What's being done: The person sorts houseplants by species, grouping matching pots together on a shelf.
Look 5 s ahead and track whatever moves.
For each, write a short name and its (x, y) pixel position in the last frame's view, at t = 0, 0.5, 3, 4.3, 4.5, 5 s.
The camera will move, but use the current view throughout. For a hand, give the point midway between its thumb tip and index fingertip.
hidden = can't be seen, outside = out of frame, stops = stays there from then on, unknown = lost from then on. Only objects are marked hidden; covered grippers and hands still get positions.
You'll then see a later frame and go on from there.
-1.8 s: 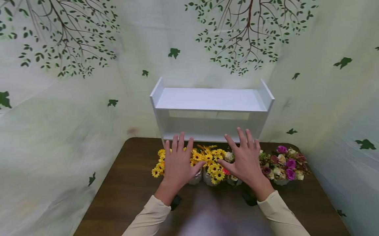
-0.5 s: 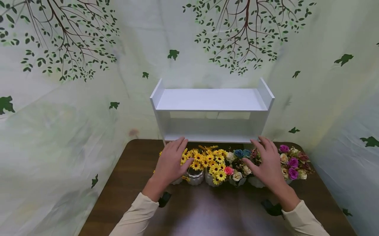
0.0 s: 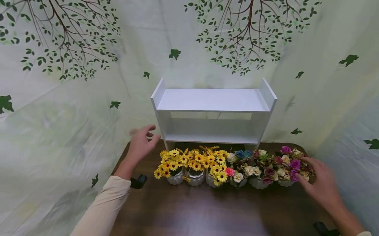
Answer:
pot of magenta and cream roses: (291, 168) (291, 168) hidden (334, 115) (328, 104) (280, 85)
left hand: (153, 131) (152, 124) (156, 118) stops
right hand: (294, 166) (309, 192) unknown

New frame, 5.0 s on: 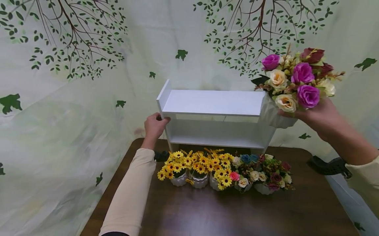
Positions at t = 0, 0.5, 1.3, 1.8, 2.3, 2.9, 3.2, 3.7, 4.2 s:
pot of magenta and cream roses: (293, 88) (248, 86) (194, 78) (182, 77) (181, 80) (177, 79) stops
right hand: (279, 94) (240, 93) (189, 86) (179, 85) (177, 88) (176, 88) (176, 92) (179, 95) (194, 110)

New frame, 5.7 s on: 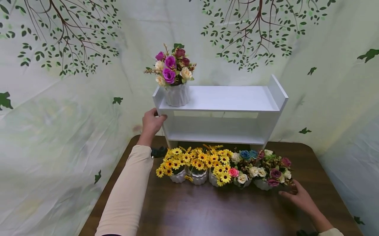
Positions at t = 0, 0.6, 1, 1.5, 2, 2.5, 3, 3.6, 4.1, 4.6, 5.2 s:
pot of burgundy and cream roses: (272, 170) (273, 171) (273, 170) (273, 170) (279, 173) (302, 174) (308, 159) (297, 126) (277, 103) (249, 77) (237, 65)
right hand: (280, 183) (261, 179) (262, 180) (261, 183) (268, 178) (284, 172) (287, 159) (279, 131) (258, 110) (236, 91) (225, 74)

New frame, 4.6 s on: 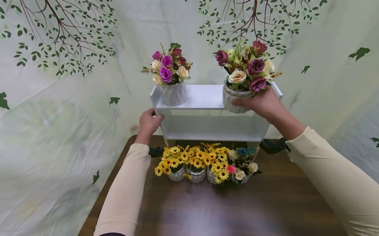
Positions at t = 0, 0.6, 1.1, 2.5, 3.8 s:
pot of burgundy and cream roses: (245, 76) (233, 64) (218, 70) (209, 76) (207, 75)
right hand: (232, 90) (221, 73) (209, 78) (200, 83) (263, 174)

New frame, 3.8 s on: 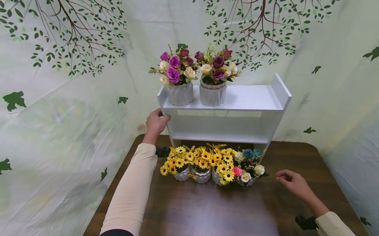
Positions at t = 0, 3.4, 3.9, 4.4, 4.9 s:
pot of blue, pink and cream roses: (248, 167) hidden hidden (320, 112) (308, 84)

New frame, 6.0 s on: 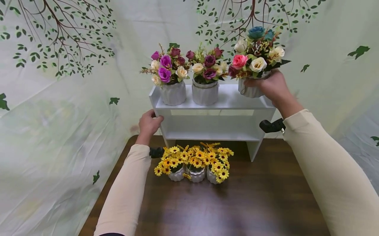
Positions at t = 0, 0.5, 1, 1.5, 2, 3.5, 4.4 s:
pot of blue, pink and cream roses: (256, 62) (252, 66) (250, 73) stops
right hand: (245, 72) (242, 75) (241, 81) (240, 81) (246, 86) (216, 172) (210, 168)

